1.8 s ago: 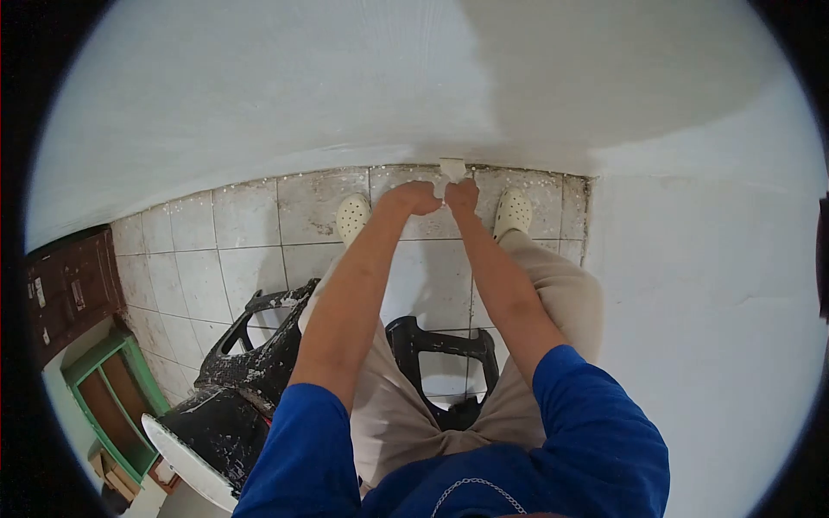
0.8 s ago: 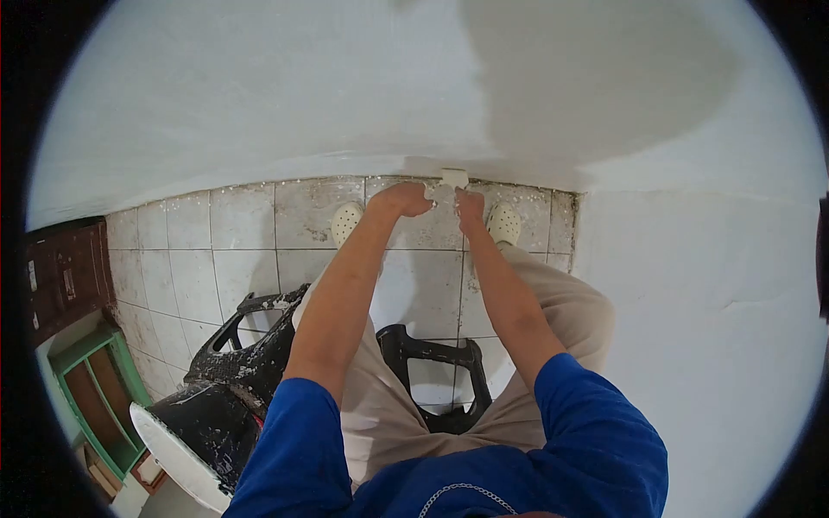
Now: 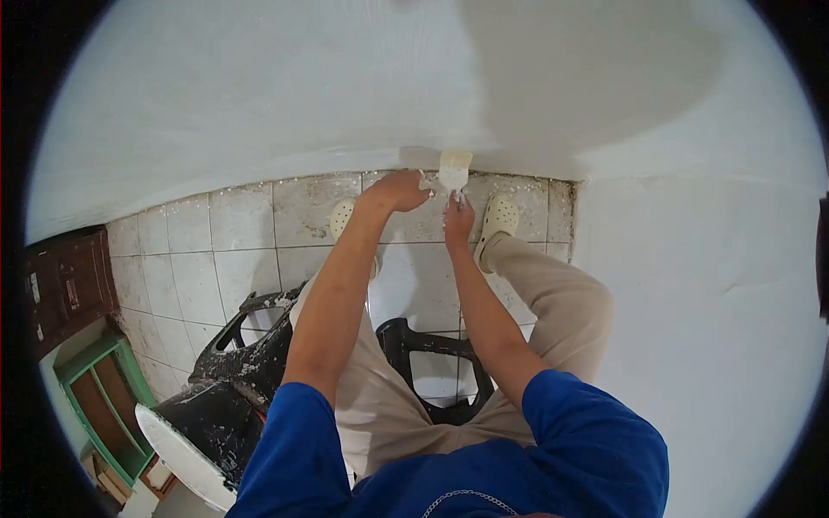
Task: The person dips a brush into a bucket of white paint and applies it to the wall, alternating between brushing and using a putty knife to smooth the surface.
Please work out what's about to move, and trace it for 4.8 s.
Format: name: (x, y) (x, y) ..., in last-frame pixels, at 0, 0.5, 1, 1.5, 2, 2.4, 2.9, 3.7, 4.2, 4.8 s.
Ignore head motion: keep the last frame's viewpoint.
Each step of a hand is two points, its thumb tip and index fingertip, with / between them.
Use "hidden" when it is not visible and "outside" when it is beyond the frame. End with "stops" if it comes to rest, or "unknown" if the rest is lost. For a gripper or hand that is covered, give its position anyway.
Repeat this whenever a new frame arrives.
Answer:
white paint brush: (453, 176) (457, 170) (443, 182) (436, 185) (437, 187) (437, 193) (443, 174) (442, 191) (440, 181) (437, 189)
right hand: (452, 195)/(450, 201) (455, 186)/(459, 185) (446, 192)/(447, 196) (436, 197)/(438, 200) (440, 198)/(436, 210) (438, 203)/(437, 212) (441, 177)/(442, 185) (446, 197)/(444, 204) (441, 185)/(442, 193) (437, 193)/(438, 200)

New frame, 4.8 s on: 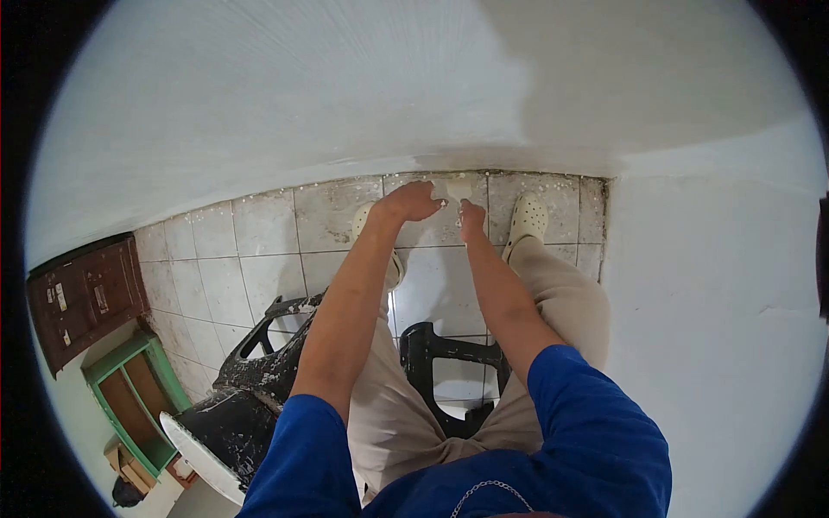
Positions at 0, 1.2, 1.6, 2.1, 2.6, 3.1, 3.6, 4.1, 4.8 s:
white paint brush: (460, 192) (447, 176) (463, 203) (453, 176) (524, 288) (544, 280) (226, 411) (213, 487) (243, 465)
left hand: (445, 204)/(428, 191) (445, 226)/(434, 214) (409, 236)/(403, 235) (415, 202)/(414, 199) (470, 354)/(475, 335) outside/(252, 515) (251, 515)/(228, 513) (264, 511)/(234, 509) (268, 513)/(235, 508)
right hand: (460, 196)/(462, 204) (455, 182)/(454, 193) (467, 210)/(465, 215) (458, 180)/(460, 191) (534, 323)/(532, 316) (548, 310)/(537, 310) (281, 447)/(280, 424) (204, 489)/(197, 478) (228, 463)/(225, 453)

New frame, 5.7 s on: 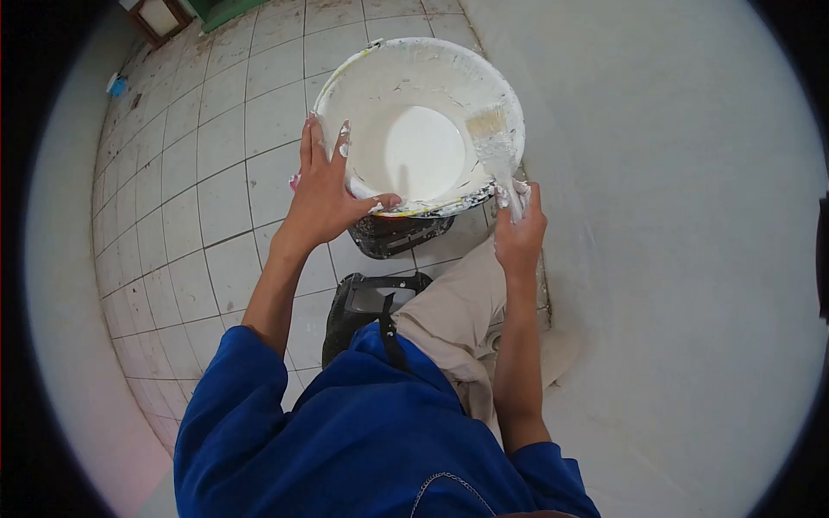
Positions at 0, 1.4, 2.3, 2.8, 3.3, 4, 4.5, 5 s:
white paint brush: (496, 152) (519, 148) (507, 152) (497, 161) (548, 189) (548, 303) (545, 292) (540, 284)
right hand: (503, 197)/(509, 189) (526, 203)/(534, 192) (518, 202)/(526, 188) (504, 207)/(515, 194) (538, 227)/(545, 215) (542, 306)/(535, 303) (539, 293)/(533, 294) (536, 286)/(528, 284)

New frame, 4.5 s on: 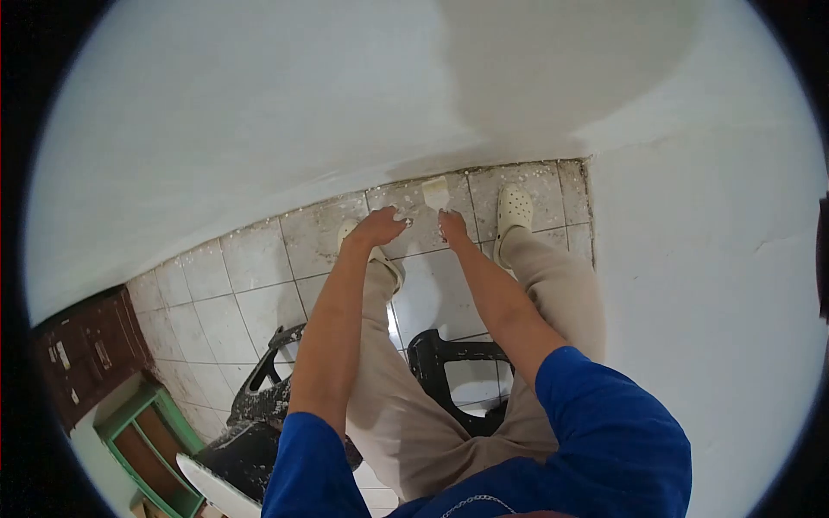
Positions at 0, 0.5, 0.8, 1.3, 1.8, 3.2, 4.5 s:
left hand: (408, 220)/(394, 212) (414, 212)/(397, 206) (421, 213)/(403, 206) (417, 214)/(398, 205) (402, 211)/(390, 201) (402, 205)/(389, 204) (392, 206)/(382, 207)
right hand: (438, 210)/(438, 218) (429, 204)/(428, 213) (433, 198)/(431, 206) (436, 205)/(436, 213) (430, 192)/(432, 199) (421, 194)/(422, 201) (427, 218)/(430, 223)

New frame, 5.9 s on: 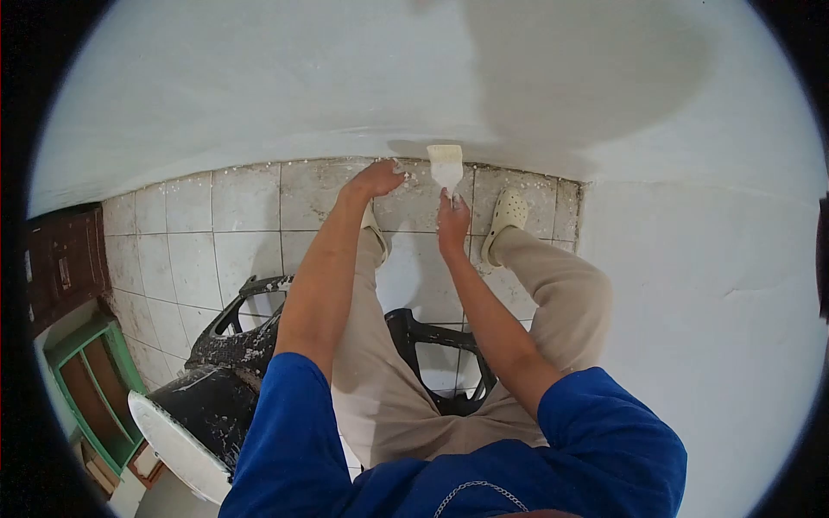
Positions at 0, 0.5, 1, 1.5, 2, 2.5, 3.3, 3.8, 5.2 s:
white paint brush: (447, 172) (440, 171) (441, 166) (436, 159) (433, 168) (430, 188) (429, 166) (425, 159) (432, 171)
right hand: (443, 194)/(442, 197) (438, 188)/(441, 189) (437, 184)/(438, 184) (431, 175)/(433, 178) (430, 179)/(430, 187) (430, 198)/(429, 207) (428, 185)/(427, 196) (425, 165)/(426, 175) (439, 187)/(438, 199)

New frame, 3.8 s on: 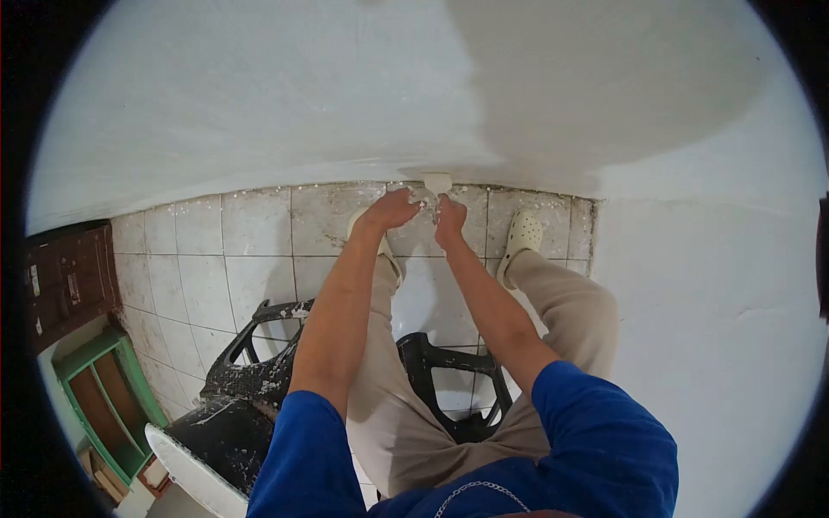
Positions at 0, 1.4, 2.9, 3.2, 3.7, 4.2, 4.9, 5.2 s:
white paint brush: (439, 186) (448, 204) (430, 191) (427, 198) (424, 187) (421, 194) (439, 196) (440, 190)
left hand: (423, 206)/(409, 198) (412, 203)/(397, 196) (404, 204)/(393, 189) (405, 203)/(393, 193) (405, 207)/(395, 197) (406, 207)/(394, 197) (406, 209)/(399, 197) (413, 207)/(404, 197)
right hand: (439, 193)/(440, 203) (455, 221)/(454, 233) (428, 212)/(423, 214) (425, 218)/(421, 222) (421, 210)/(416, 212) (419, 211)/(414, 217) (436, 205)/(436, 211) (436, 201)/(437, 210)

